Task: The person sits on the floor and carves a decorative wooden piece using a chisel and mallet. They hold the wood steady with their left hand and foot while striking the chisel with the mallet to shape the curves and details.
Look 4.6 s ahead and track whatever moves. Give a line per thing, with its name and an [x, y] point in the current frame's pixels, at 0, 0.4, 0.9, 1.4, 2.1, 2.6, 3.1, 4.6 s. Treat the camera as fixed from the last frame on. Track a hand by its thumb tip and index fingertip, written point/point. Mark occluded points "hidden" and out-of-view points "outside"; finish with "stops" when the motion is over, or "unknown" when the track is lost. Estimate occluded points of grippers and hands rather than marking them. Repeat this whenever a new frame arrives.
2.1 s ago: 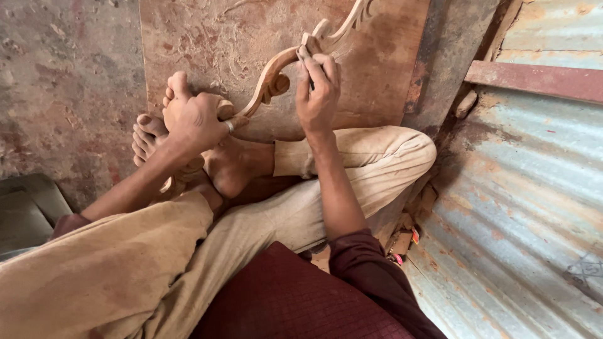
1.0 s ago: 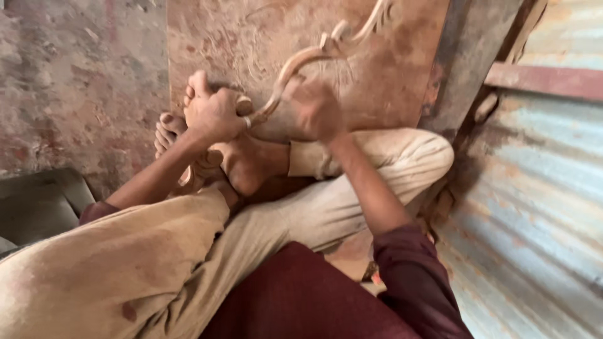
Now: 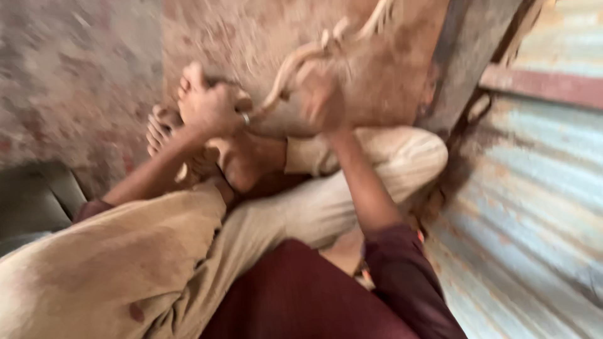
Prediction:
carved wooden scroll piece: [300, 54] [299, 55] [304, 51] [295, 65] [284, 66] [300, 60] [296, 59] [290, 45]
small flat sanding stick: [305, 73] [296, 71] [294, 66] [300, 81] [302, 73] [286, 83] [291, 73] [300, 55]
left hand: [248, 117]/[239, 101] [252, 121]/[243, 109] [248, 116]/[240, 107] [252, 122]/[231, 117] [247, 121]/[229, 112] [252, 123]/[231, 111] [247, 122]/[235, 106] [249, 119]/[236, 95]
right hand: [299, 67]/[291, 57] [308, 70]/[303, 57] [310, 89]/[307, 83] [289, 79]/[287, 64] [292, 95]/[289, 62] [291, 101]/[277, 76] [286, 103]/[280, 77] [298, 89]/[288, 69]

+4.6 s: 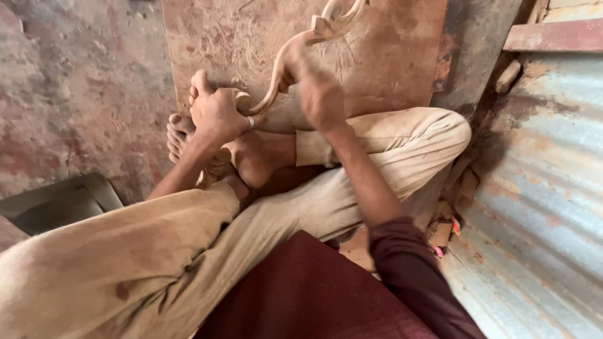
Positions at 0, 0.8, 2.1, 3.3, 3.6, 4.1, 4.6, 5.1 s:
carved wooden scroll piece: [290, 44] [294, 45] [291, 38] [274, 52] [290, 60] [299, 43] [281, 52] [282, 45]
small flat sanding stick: [297, 53] [307, 50] [312, 31] [290, 52] [280, 99] [278, 102] [293, 72] [313, 90]
left hand: [259, 123]/[245, 101] [260, 123]/[244, 111] [257, 119]/[244, 101] [248, 125]/[234, 110] [250, 118]/[236, 93] [256, 123]/[243, 102] [257, 120]/[246, 110] [255, 119]/[243, 104]
right hand: [300, 86]/[288, 68] [311, 70]/[302, 57] [309, 67]/[301, 54] [288, 64]/[277, 52] [291, 86]/[281, 65] [290, 102]/[280, 88] [295, 95]/[283, 80] [430, 124]/[436, 113]

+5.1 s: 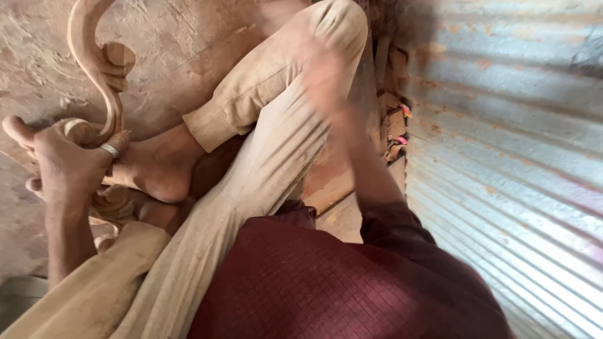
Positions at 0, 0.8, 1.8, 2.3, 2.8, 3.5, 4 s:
carved wooden scroll piece: [83, 33] [90, 42] [109, 58] [116, 53] [136, 92] [116, 39] [118, 40]
small flat sanding stick: [156, 69] [215, 94] [233, 92] [157, 82] [129, 64] [139, 76] [133, 100]
left hand: [121, 137]/[95, 128] [126, 140]/[98, 125] [137, 139]/[114, 129] [146, 132]/[112, 124] [151, 135]/[116, 124] [143, 136]/[107, 123] [143, 139]/[109, 120]
right hand: [312, 35]/[312, 19] [275, 92]/[252, 73] [244, 81]/[233, 77] [172, 89]/[148, 66] [155, 86]/[124, 82] [156, 73]/[140, 65] [157, 99]/[134, 96]

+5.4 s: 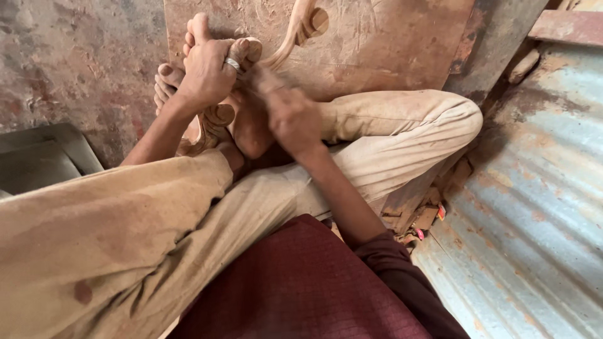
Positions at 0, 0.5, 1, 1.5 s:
small flat sanding stick: [256, 83] [287, 61] [282, 68] [265, 83]
right hand: [279, 101]/[266, 82] [287, 88]/[273, 63] [285, 96]/[280, 92] [280, 95]/[267, 75]

